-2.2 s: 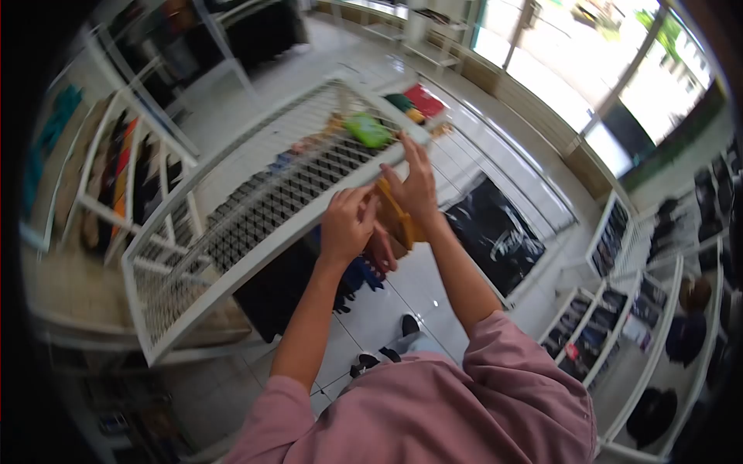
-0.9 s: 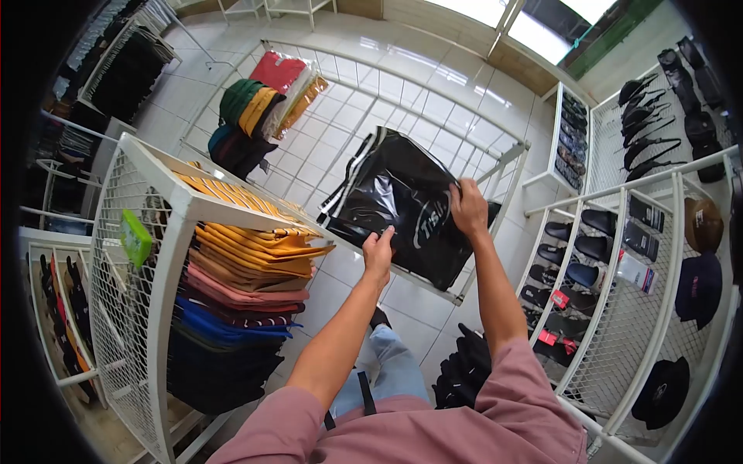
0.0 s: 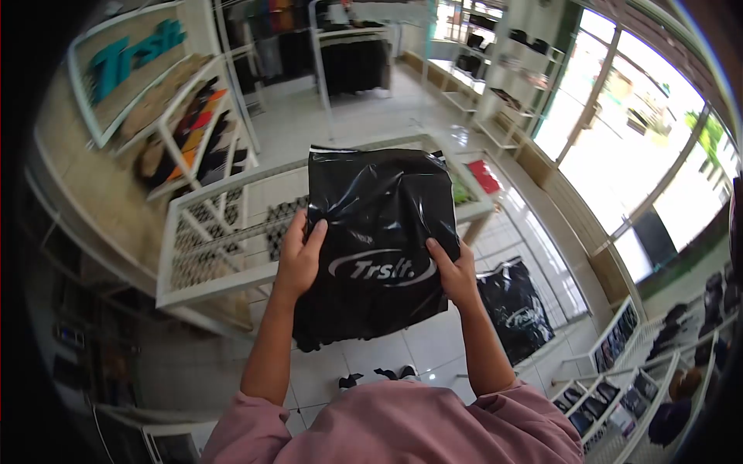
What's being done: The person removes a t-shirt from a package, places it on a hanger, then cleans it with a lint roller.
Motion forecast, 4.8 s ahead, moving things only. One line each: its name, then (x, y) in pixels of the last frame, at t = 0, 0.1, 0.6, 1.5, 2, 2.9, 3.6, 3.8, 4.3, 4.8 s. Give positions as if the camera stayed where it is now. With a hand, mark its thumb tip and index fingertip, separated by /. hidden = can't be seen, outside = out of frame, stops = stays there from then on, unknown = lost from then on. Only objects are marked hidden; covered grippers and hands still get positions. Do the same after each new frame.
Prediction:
black plastic Trslt package: (378, 241) (320, 238) (274, 229) (254, 235) (255, 236) (248, 236) (237, 240) (230, 240) (194, 261) (188, 287)
black t-shirt with red print: hidden hidden hidden hidden hidden (351, 199) (354, 199) (351, 201) (310, 205) (310, 205)
left hand: (323, 222)/(324, 221) (263, 210)/(264, 211) (249, 259)/(239, 254) (189, 263)/(180, 256) (184, 264)/(183, 258) (179, 263)/(179, 262) (268, 282)/(265, 264) (247, 281)/(249, 268) (186, 299)/(184, 287) (210, 333)/(203, 321)
right hand: (430, 241)/(428, 242) (366, 223)/(365, 223) (326, 236)/(340, 220) (297, 227)/(314, 220) (301, 220)/(308, 213) (359, 183)/(371, 177) (313, 248)/(318, 237) (312, 240)/(320, 237) (284, 276)/(293, 277) (211, 299)/(219, 297)

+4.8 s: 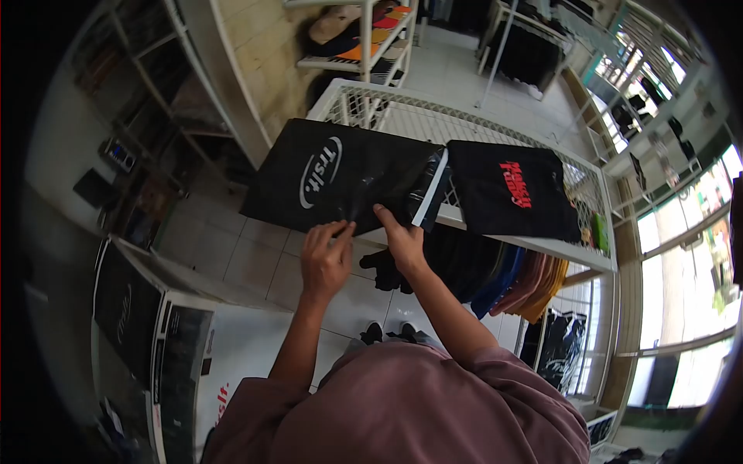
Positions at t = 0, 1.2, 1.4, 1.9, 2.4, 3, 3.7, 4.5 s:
black plastic Trslt package: (346, 177) (219, 324) (185, 340) (111, 317) (131, 310) (127, 314) (119, 321) (118, 325)
left hand: (349, 240)/(350, 224) (193, 369)/(190, 359) (160, 375)/(149, 366) (68, 344)/(67, 336) (113, 341)/(113, 347) (122, 357)/(123, 363) (132, 373)/(132, 379) (138, 382)/(134, 384)
right hand: (378, 207)/(379, 207) (209, 243)/(201, 239) (194, 285)/(189, 279) (92, 250)/(91, 246) (122, 262)/(122, 248) (131, 271)/(134, 256) (141, 284)/(142, 269) (149, 288)/(143, 275)

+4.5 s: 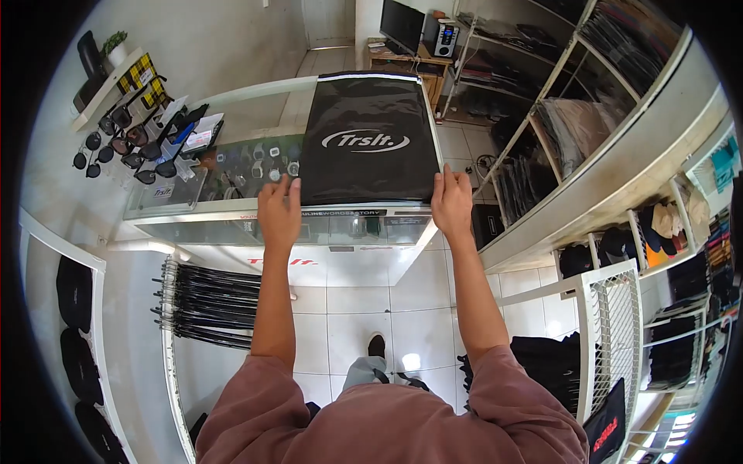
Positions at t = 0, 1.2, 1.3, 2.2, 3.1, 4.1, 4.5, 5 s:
black plastic Trslt package: (368, 140) (397, 147) stops
black t-shirt with red print: (605, 427) (598, 433) (597, 434) (590, 412) (616, 412) (627, 404) (619, 391) (633, 404)
left hand: (301, 185)/(291, 176) (619, 393)/(626, 385) (619, 389)/(627, 382) (604, 395)/(610, 379) (663, 382)/(663, 378) (623, 394)/(640, 382) (630, 374)/(633, 356) (662, 378)/(658, 367)
right hand: (440, 180)/(446, 166) (581, 453)/(581, 457) (584, 453)/(581, 457) (594, 448)/(594, 452) (647, 437)/(645, 432) (618, 444)/(631, 436) (621, 426)/(619, 431) (646, 439)/(639, 441)

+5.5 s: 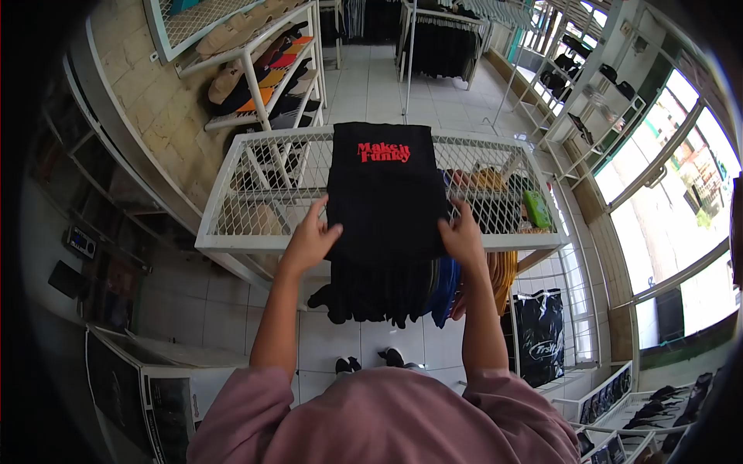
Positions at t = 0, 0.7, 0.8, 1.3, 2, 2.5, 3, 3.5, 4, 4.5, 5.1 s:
black t-shirt with red print: (385, 191) (380, 225) (381, 228) (381, 209) (366, 207) (376, 193) (396, 209) (397, 211) (397, 221) (394, 222) (396, 211)
left hand: (341, 223)/(322, 194) (332, 271)/(320, 248) (353, 246)/(344, 229) (432, 161)/(419, 156) (354, 143)/(355, 148) (351, 142)/(349, 145) (360, 152)/(356, 149) (326, 257)/(319, 257) (316, 259)/(319, 273) (323, 265)/(325, 278) (335, 276)/(321, 261)
right hand: (438, 219)/(454, 202) (431, 280)/(447, 264) (431, 271)/(439, 264) (422, 256)/(435, 260) (408, 173)/(414, 168) (453, 125)/(448, 129) (505, 143)/(511, 144) (465, 245)/(468, 250) (481, 248)/(477, 252) (472, 245)/(484, 235) (318, 161)/(330, 155)

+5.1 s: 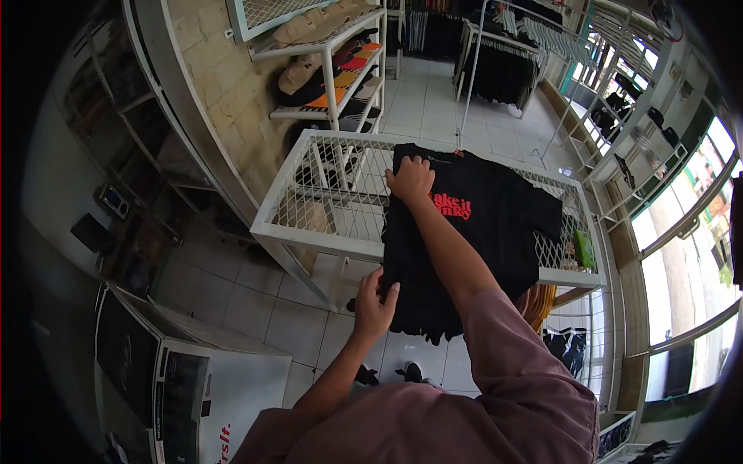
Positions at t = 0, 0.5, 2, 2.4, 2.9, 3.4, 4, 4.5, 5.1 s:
black t-shirt with red print: (462, 232) (480, 230) (442, 222) (449, 231) (440, 238) (441, 241) (444, 220) (437, 208) (435, 211)
left hand: (396, 285)/(384, 269) (441, 286)/(439, 261) (347, 113)/(340, 109) (390, 252)/(379, 258) (325, 243)/(327, 256) (368, 222)/(374, 222) (374, 137)/(366, 127) (374, 147)/(361, 151) (373, 168)/(367, 169)
right hand: (391, 171)/(403, 167) (469, 146)/(467, 153) (498, 186)/(507, 190) (532, 246)/(540, 242) (536, 261)/(538, 263) (525, 239)/(535, 229) (544, 172)/(551, 160) (520, 173)/(535, 169) (515, 190)/(531, 184)

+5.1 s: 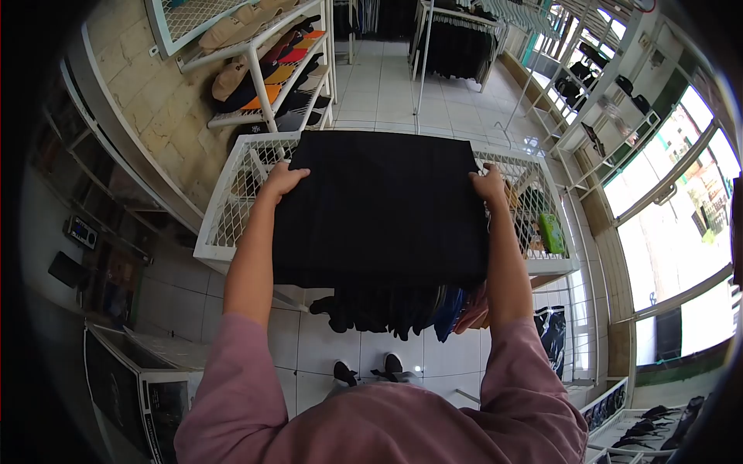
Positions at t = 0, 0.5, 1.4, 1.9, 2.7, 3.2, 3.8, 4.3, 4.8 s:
black clothes hanger: hidden hidden hidden hidden outside outside (226, 455) (380, 331) (436, 309)
left hand: (307, 170)/(303, 170) (280, 254)/(278, 258) (317, 359)/(310, 351) outside outside outside outside (349, 363)/(334, 348) (319, 296)/(316, 284)
right hand: (468, 174)/(487, 165) (480, 260)/(499, 231) (406, 341)/(401, 326) (284, 453)/(274, 452) outside outside (253, 449)/(231, 443) (407, 333)/(405, 318) (456, 322)/(462, 304)

